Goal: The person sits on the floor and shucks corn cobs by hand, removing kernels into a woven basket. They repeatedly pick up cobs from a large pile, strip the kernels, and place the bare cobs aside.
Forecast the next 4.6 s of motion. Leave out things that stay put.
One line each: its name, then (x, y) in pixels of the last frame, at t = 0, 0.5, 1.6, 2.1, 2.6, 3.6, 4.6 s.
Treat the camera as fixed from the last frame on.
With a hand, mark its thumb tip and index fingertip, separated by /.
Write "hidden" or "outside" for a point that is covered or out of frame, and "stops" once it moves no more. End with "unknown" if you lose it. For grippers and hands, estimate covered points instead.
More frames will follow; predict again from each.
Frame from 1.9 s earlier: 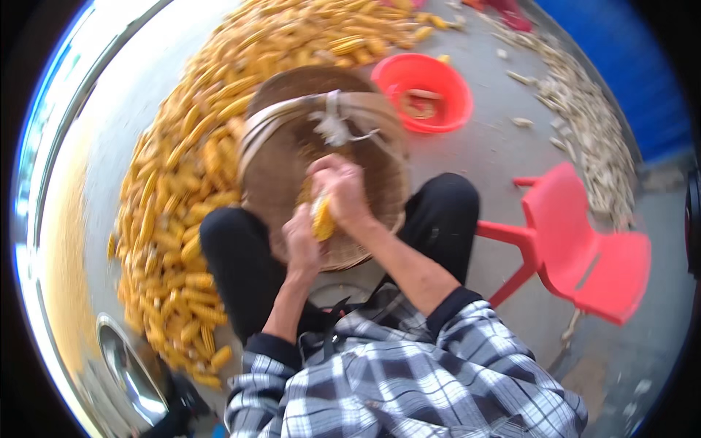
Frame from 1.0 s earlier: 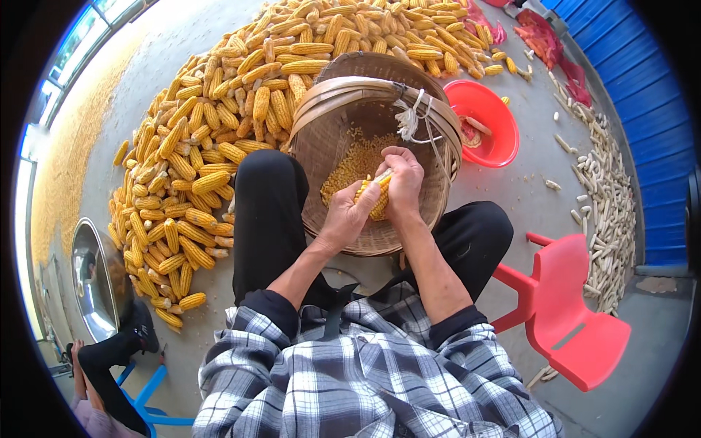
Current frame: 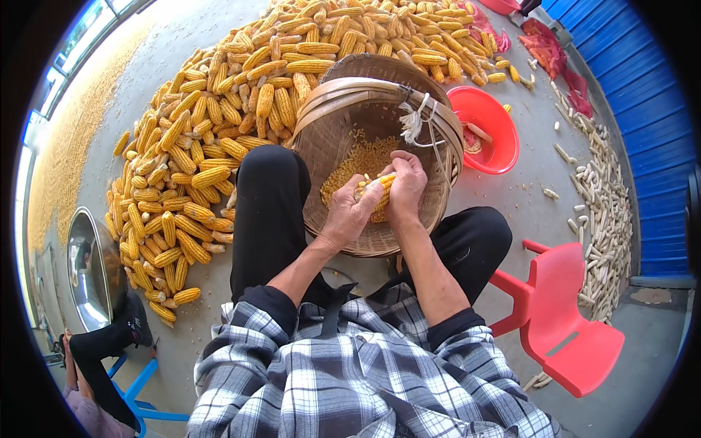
short yellow corn cob: (376, 191) (349, 191) (347, 200) (346, 192) (348, 202) (352, 197) (355, 183)
left hand: (370, 180)/(374, 195) (326, 152)/(340, 175) (330, 157)/(334, 172) (321, 151)/(326, 166) (335, 158)/(338, 176) (331, 155)/(337, 172) (322, 158)/(334, 174)
right hand: (398, 157)/(394, 153) (363, 165)/(351, 187) (361, 180)/(345, 205) (368, 173)/(357, 195) (353, 181)/(343, 208) (374, 174)/(357, 194) (396, 159)/(366, 167)

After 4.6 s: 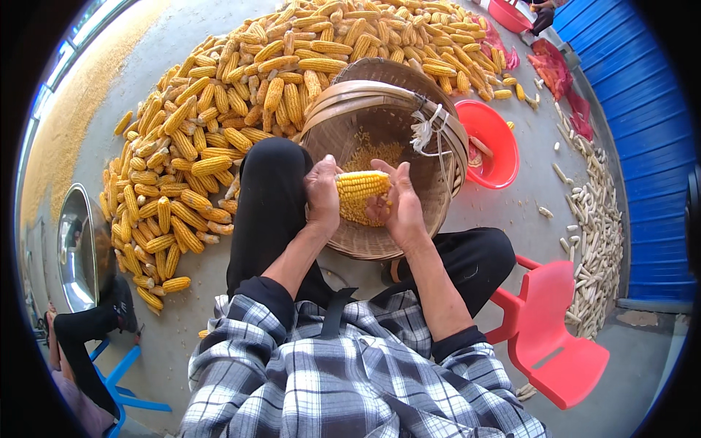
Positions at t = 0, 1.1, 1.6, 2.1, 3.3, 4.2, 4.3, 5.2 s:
short yellow corn cob: (361, 185) (383, 204) (389, 198) (385, 203) (374, 204) (369, 205) (369, 207) (370, 201)
left hand: (331, 157)/(342, 174) (376, 178)/(391, 187) (392, 191)/(389, 200) (385, 182)/(391, 186) (374, 174)/(385, 184) (374, 175)/(385, 185) (374, 177)/(384, 186) (371, 172)/(379, 174)
right hand: (405, 165)/(373, 170) (403, 161)/(395, 176) (410, 159)/(402, 173) (407, 160)/(388, 177) (400, 163)/(362, 170) (401, 163)/(358, 168) (398, 163)/(356, 170) (390, 167)/(369, 174)

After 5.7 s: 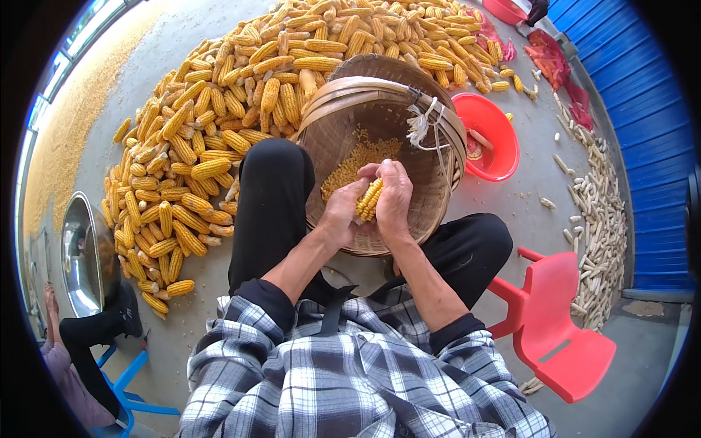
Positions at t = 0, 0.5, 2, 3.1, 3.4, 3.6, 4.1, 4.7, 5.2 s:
short yellow corn cob: (369, 199) (384, 191) (365, 197) (361, 191) (364, 190) (362, 190) (355, 193) (372, 188) (366, 193)
left hand: (366, 177)/(380, 181) (373, 172)/(391, 176) (359, 167)/(374, 172) (353, 164)/(370, 168) (366, 165)/(373, 172) (361, 163)/(372, 171) (360, 164)/(369, 179) (368, 170)/(377, 178) (361, 170)/(371, 183)
right hand: (391, 163)/(375, 175) (409, 156)/(395, 168) (384, 161)/(363, 166) (378, 160)/(361, 167) (381, 162)/(365, 168) (382, 162)/(364, 168) (376, 164)/(364, 170) (396, 157)/(381, 165) (385, 160)/(372, 176)

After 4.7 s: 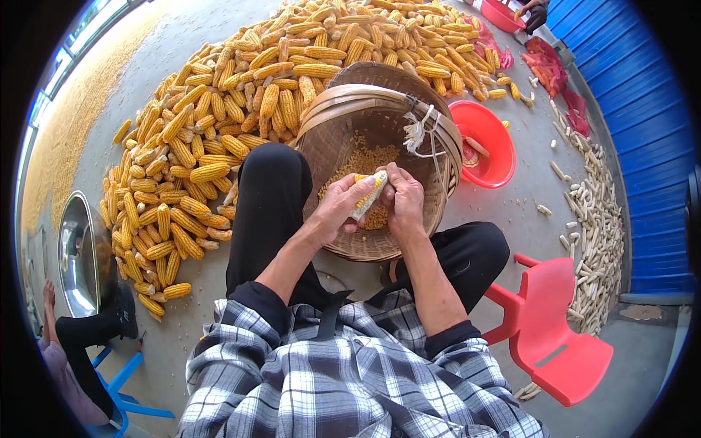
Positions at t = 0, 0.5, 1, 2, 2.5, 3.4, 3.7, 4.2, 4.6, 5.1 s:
short yellow corn cob: (367, 194) (361, 199) (370, 196) (351, 205) (559, 173) hidden hidden hidden hidden hidden
orange-yellow corn cob with pale tip: hidden hidden hidden hidden hidden (254, 262) (257, 263) (229, 216) (195, 141) (371, 238)
left hand: (363, 176)/(373, 184) (356, 176)/(366, 189) (363, 174)/(373, 188) (346, 179)/(356, 188) (343, 159)/(350, 156) (235, 251)/(238, 250) (264, 275)/(255, 263) (231, 221)/(239, 216) (201, 157)/(229, 139) (382, 265)/(382, 259)
right hand: (391, 164)/(376, 171) (380, 167)/(367, 182) (389, 163)/(377, 181) (368, 179)/(362, 192) (496, 153)/(463, 130) (343, 202)/(343, 206) (344, 226)/(346, 222) (333, 196)/(333, 195) (344, 160)/(337, 157) (369, 190)/(359, 188)

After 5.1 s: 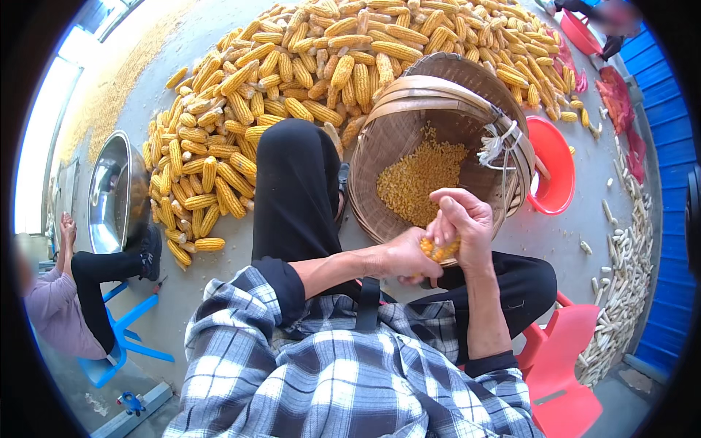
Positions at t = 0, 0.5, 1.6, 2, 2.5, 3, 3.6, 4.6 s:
orange-yellow corn cob with pale tip: (438, 249) (429, 212) (436, 209) (440, 195) (440, 198) (435, 211) (450, 198) (437, 200)
left hand: (437, 275)/(438, 267) (416, 227)/(415, 208) (439, 215)/(430, 200) (449, 216)/(438, 200) (431, 181)/(438, 181) (430, 180)/(443, 202) (441, 196)/(452, 177) (443, 215)/(443, 209)
right hand: (448, 198)/(437, 193) (469, 174)/(452, 180) (461, 167)/(453, 172) (486, 157)/(452, 148) (467, 162)/(436, 153) (460, 168)/(437, 169) (482, 161)/(462, 153) (471, 166)/(448, 155)

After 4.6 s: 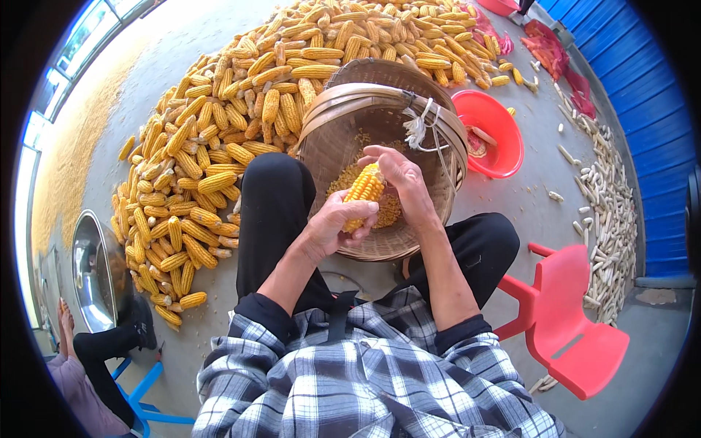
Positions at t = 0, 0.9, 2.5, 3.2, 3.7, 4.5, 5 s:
orange-yellow corn cob with pale tip: (363, 196) (362, 210) (362, 212) (368, 201) (364, 201) (361, 202) (366, 214)
left hand: (376, 209)/(379, 203) (381, 218)/(376, 215) (380, 218)/(377, 215) (372, 218)/(367, 198) (373, 215)/(369, 197) (378, 214)/(373, 206) (364, 188)/(377, 189)
right hand: (387, 155)/(368, 153) (371, 168)/(365, 187) (363, 183)/(362, 187) (370, 178)/(363, 179) (365, 178)/(357, 177) (380, 170)/(363, 170) (375, 171)/(362, 177)

